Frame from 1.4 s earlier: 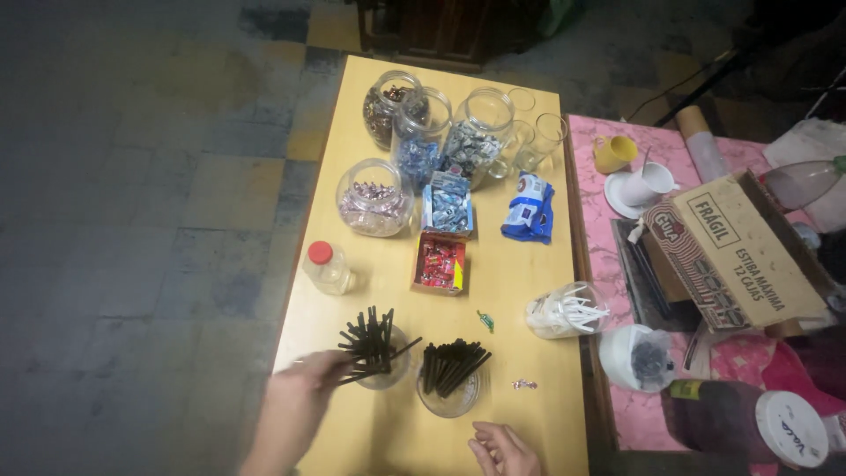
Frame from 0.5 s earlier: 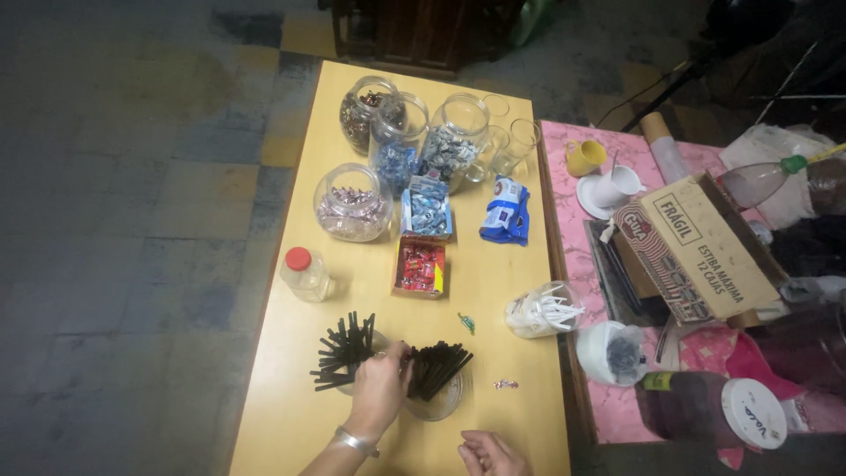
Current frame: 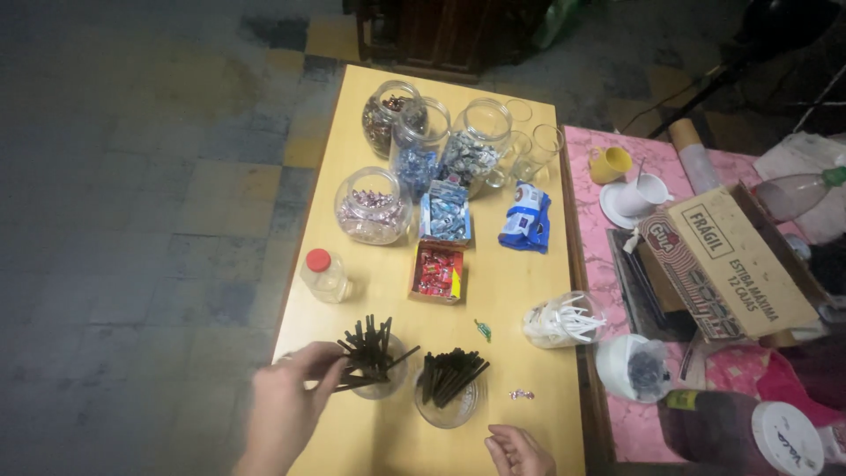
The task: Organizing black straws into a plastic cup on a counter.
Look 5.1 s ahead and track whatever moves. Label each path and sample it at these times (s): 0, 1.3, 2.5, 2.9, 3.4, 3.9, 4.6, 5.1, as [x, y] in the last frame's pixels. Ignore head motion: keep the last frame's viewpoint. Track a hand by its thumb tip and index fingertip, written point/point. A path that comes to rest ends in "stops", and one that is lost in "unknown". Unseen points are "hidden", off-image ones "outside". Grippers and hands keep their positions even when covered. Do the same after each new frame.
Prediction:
black straw: hidden hidden hidden [427, 359] [336, 338] [344, 358] hidden hidden
black straw: hidden hidden hidden hidden hidden hidden [424, 358] [342, 380]
left hand: [341, 363]/[339, 351] [371, 408]/[325, 344] [394, 402]/[367, 384] [420, 369]/[423, 350] [318, 346]/[312, 327] [347, 382]/[344, 365] [412, 352]/[408, 345] [323, 382]/[318, 371]
right hand: [490, 440]/[493, 427] [422, 385]/[424, 372] [473, 417]/[475, 411] [470, 431]/[472, 424] [480, 427]/[483, 417] [468, 422]/[471, 414] [475, 433]/[479, 420] [483, 413]/[485, 407]

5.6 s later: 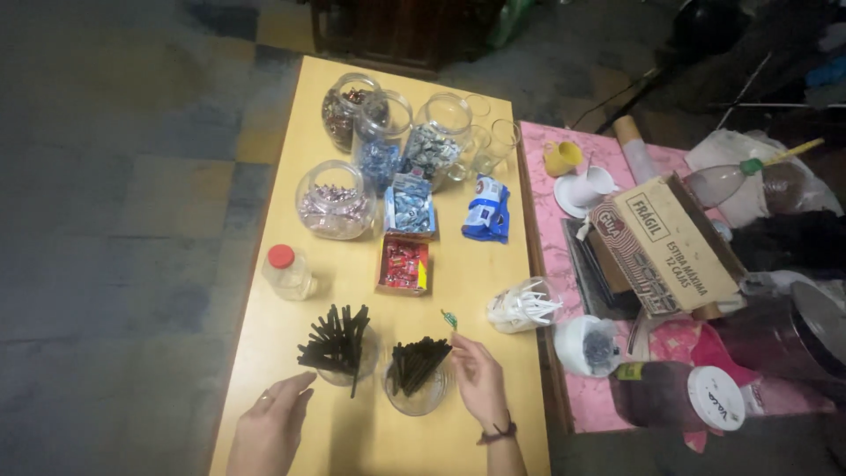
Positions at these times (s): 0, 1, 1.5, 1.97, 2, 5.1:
clear plastic cup of black straws: [345, 353] [323, 352] [331, 376] [330, 372] [330, 371] [286, 359]
black straw: hidden [456, 374] [350, 373] hidden hidden hidden
left hand: [305, 394]/[306, 375] [344, 386]/[311, 339] [343, 411]/[326, 353] [345, 403]/[319, 345] [345, 402]/[319, 345] unknown
right hand: [456, 356]/[457, 339] [479, 363]/[493, 348] [381, 358]/[374, 342] [452, 350]/[450, 330] [447, 351]/[444, 332] unknown

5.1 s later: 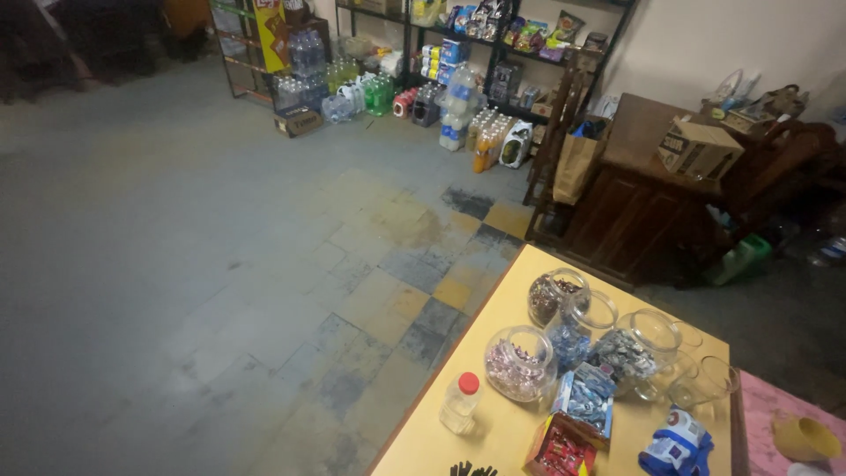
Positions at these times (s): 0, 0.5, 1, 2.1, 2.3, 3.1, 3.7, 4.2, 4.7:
clear plastic cup of black straws: [473, 472] [473, 472] [473, 472] outside outside stops

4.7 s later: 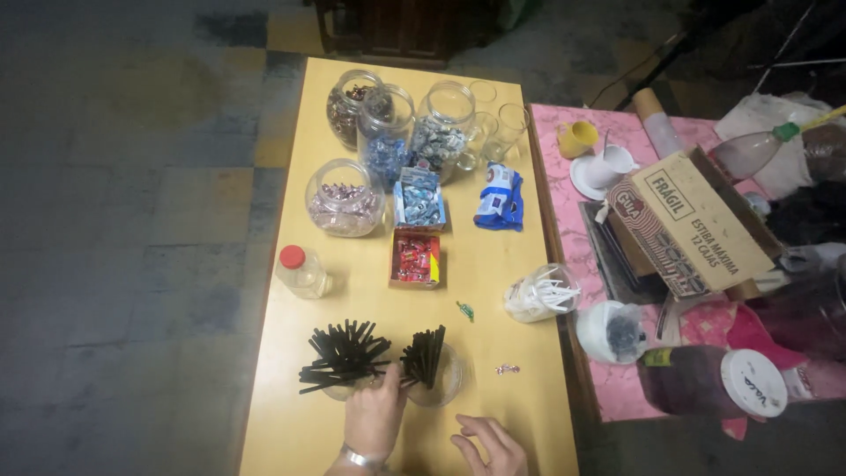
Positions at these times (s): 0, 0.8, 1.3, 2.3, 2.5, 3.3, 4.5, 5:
black straw: hidden [433, 375] [475, 397] hidden hidden hidden hidden hidden
left hand: [406, 389]/[397, 365] [321, 393]/[320, 361] [269, 401]/[254, 384] [351, 410]/[350, 405] [393, 407]/[387, 397] [275, 397]/[279, 382] [368, 407]/[317, 340] [354, 381]/[330, 337]
right hand: [457, 438]/[463, 419] [452, 382]/[469, 371] [500, 407]/[499, 400] [430, 440]/[430, 420] [438, 438]/[439, 423] [466, 417]/[467, 406] [460, 382]/[449, 370] [357, 457]/[354, 420]

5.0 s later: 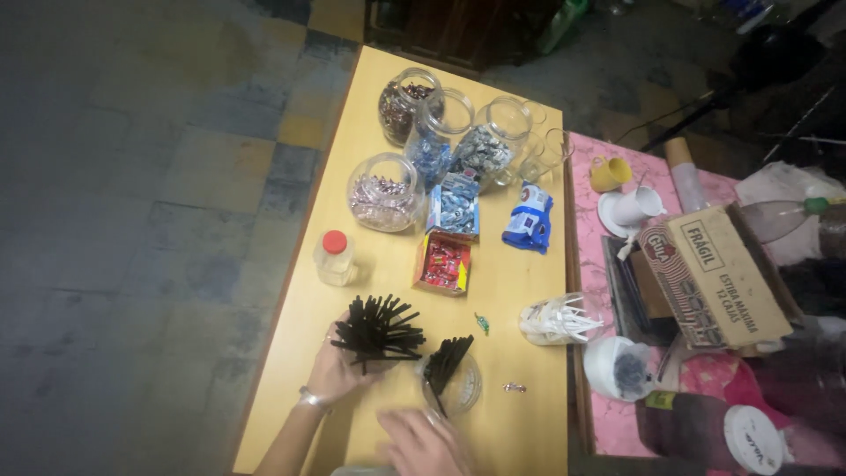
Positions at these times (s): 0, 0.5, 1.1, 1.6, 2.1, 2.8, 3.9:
black straw: [436, 399] [436, 388] [326, 360] [382, 347] hidden hidden hidden
left hand: [382, 367]/[366, 320] [389, 426]/[386, 402] [343, 361]/[349, 349] [388, 364]/[386, 346] [374, 428]/[370, 419] [416, 448]/[411, 441] [379, 420]/[387, 404]
right hand: [387, 444]/[389, 408] [440, 425]/[440, 408] [479, 475]/[483, 439] [463, 462]/[472, 426] [434, 382]/[440, 376] [426, 359]/[435, 366] [437, 448]/[453, 428]

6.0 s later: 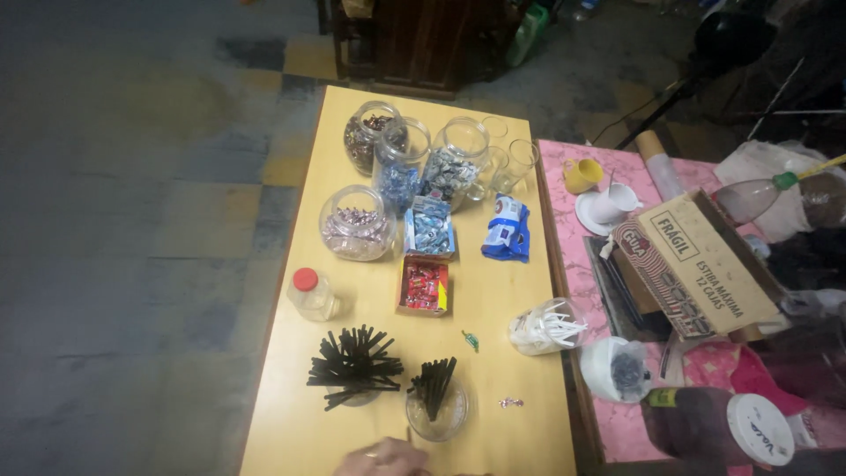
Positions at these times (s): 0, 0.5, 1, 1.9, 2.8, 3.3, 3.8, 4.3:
black straw: [408, 438] [325, 386] [353, 384] hidden hidden hidden hidden hidden
black straw: hidden [425, 401] [425, 401] [430, 421] [321, 394] [318, 382] hidden hidden
left hand: [416, 469]/[414, 457] [309, 392]/[302, 380] [347, 390]/[340, 370] [336, 410]/[333, 384] [336, 400]/[339, 391] [332, 401]/[337, 389] [344, 421]/[303, 342] [361, 410]/[356, 339]

